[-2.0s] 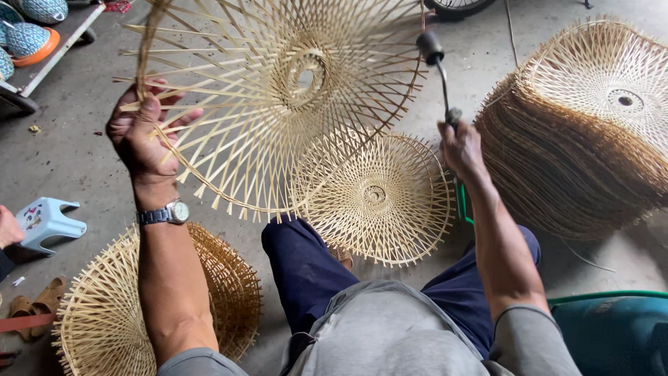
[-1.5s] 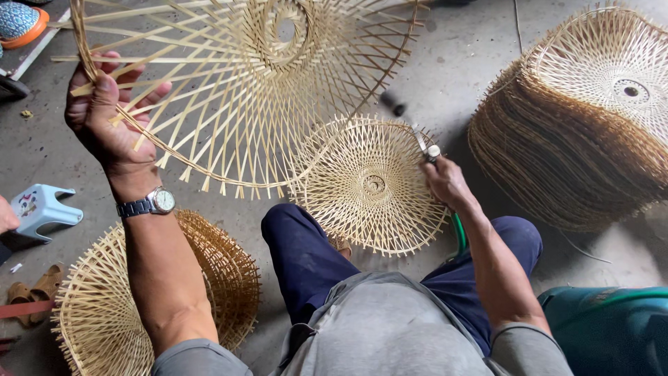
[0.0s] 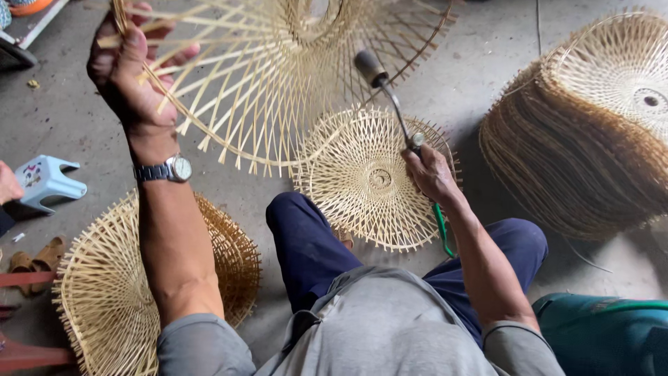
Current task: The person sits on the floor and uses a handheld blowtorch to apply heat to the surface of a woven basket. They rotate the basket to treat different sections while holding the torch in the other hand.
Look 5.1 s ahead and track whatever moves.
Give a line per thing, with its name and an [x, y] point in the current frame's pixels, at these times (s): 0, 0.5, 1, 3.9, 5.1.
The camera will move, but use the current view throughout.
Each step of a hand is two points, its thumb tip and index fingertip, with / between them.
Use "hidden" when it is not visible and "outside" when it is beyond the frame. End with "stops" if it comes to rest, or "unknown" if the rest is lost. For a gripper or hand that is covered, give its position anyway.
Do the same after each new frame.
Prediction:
handheld gas blowtorch: [402, 118] [377, 167] [411, 97] [409, 129] [465, 30]
round woven bamboo basket frame: [316, 15] [314, 19] [347, 2] outside [360, 125]
left hand: [131, 30]/[129, 8] [122, 6]/outside [167, 22]/[168, 0] outside [352, 48]/[349, 41]
right hand: [405, 155]/[409, 167] [398, 185]/[406, 200] [409, 139]/[413, 156] [411, 154]/[410, 167] [449, 70]/[469, 62]

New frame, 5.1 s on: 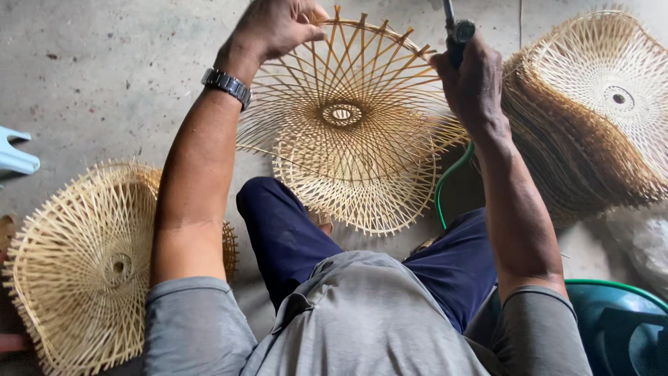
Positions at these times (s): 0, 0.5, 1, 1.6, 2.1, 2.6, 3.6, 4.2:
handheld gas blowtorch: [451, 15] [439, 28] [531, 0] [476, 102] [443, 107] [445, 100] [468, 113] [449, 145]
round woven bamboo basket frame: [341, 114] [363, 123] [357, 96] outside outside [248, 8] [290, 76] [153, 144]
left hand: [333, 30]/[329, 22] [374, 149]/[364, 136] [384, 93]/[357, 97] outside [286, 2]/outside [290, 46]/[257, 15] [308, 115]/[288, 86] [173, 155]/[142, 162]
right hand: [433, 57]/[453, 50] [429, 50]/[447, 36] [492, 38]/[519, 26] [475, 147]/[482, 156] [442, 144]/[442, 153] [443, 138]/[442, 150] [457, 158]/[453, 173] [444, 180]/[443, 191]

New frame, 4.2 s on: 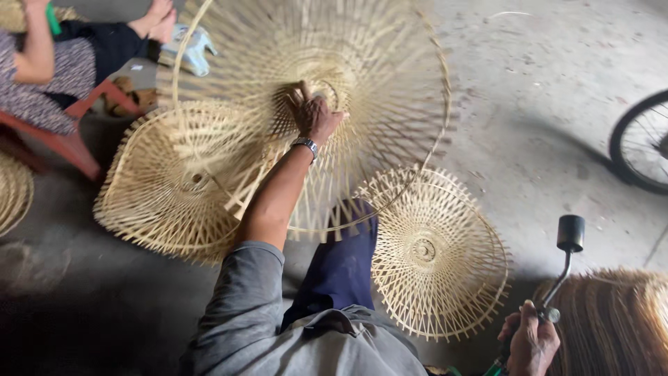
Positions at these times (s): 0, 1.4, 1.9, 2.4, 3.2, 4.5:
handheld gas blowtorch: [558, 282] hidden [475, 216] [495, 233] [565, 275] [577, 275]
round woven bamboo basket frame: [322, 96] [169, 165] [430, 223] stops
round woven bamboo basket frame: [425, 251] [425, 251] [425, 251] [425, 251] [425, 251] [440, 186]
left hand: [344, 114]/[320, 102] [203, 156]/[176, 154] [244, 206]/[219, 192] [253, 200]/[234, 184] [403, 226]/[393, 226] [440, 206]/[440, 204]

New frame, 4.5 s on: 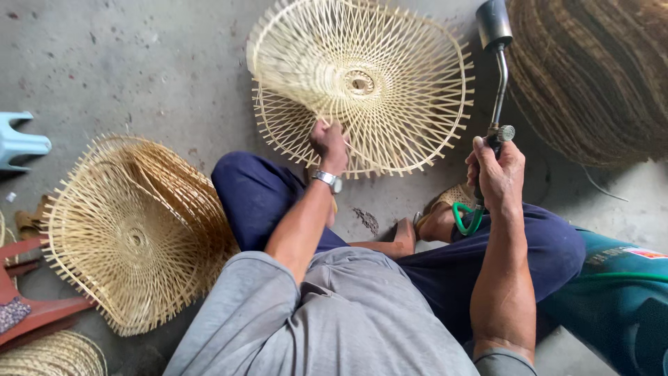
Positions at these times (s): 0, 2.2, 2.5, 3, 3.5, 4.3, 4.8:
handheld gas blowtorch: [501, 94] [427, 109] [602, 125] outside [645, 101] [623, 121] [593, 109]
round woven bamboo basket frame: [334, 75] outside outside outside [278, 45] [264, 44] [261, 53]
left hand: [337, 123]/[335, 120] outside outside outside outside/[1, 100] [404, 157]/[387, 137] [300, 192]/[289, 194]
right hand: [478, 139]/[479, 150] [426, 162]/[426, 165] [506, 155]/[506, 152] [638, 107]/[634, 114] [526, 139]/[541, 138] [495, 156]/[517, 159] [485, 153]/[503, 155]

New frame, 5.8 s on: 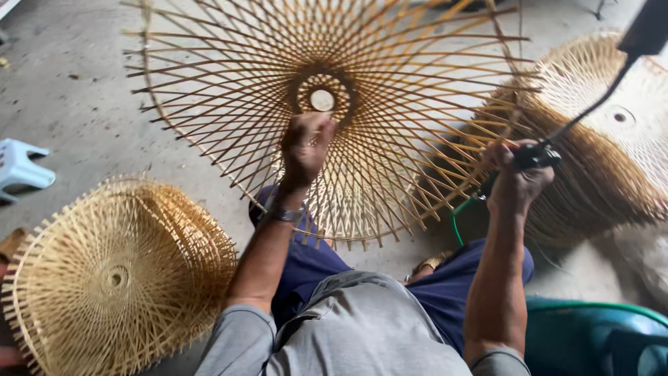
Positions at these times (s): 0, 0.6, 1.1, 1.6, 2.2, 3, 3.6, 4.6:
handheld gas blowtorch: [584, 113] [579, 113] [593, 113] [596, 129] [638, 159] [478, 140] [455, 128] [426, 110]
round woven bamboo basket frame: [322, 100] [325, 99] [333, 97] [342, 102] [443, 54] [414, 14] [419, 15] [417, 33]
left hand: [328, 124]/[321, 117] [428, 113]/[427, 97] [185, 140]/[154, 146] [203, 137]/[207, 136] [228, 15]/[228, 12] outside outside outside
right hand: [498, 146]/[512, 147] [499, 144]/[511, 145] [507, 146]/[518, 145] [516, 153]/[528, 154] [558, 167]/[558, 171] [465, 179]/[469, 177] [450, 162]/[447, 177] [433, 154]/[430, 165]

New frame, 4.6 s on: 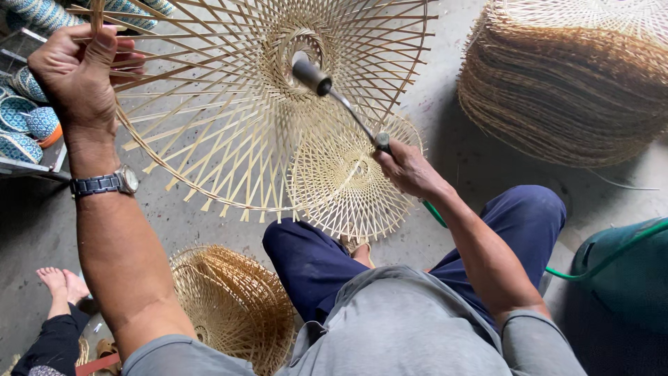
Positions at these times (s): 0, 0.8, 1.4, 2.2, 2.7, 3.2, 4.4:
handheld gas blowtorch: [355, 115] [370, 85] [432, 117] [433, 94] [429, 97] [426, 85] [413, 100]
round woven bamboo basket frame: [300, 61] [303, 71] [294, 71] [293, 80] [293, 86] [294, 95] [308, 105]
left hand: [105, 42]/[118, 34] [116, 49]/[127, 47] [98, 58]/[105, 56] [104, 65]/[109, 70] [113, 69]/[121, 70] [121, 75]/[129, 77] [152, 80]/[160, 84]
right hand: [377, 153]/[383, 162] [385, 127]/[385, 135] [426, 153]/[428, 165] [432, 126]/[434, 139] [435, 128]/[437, 140] [430, 114]/[433, 125] [428, 128]/[430, 141]

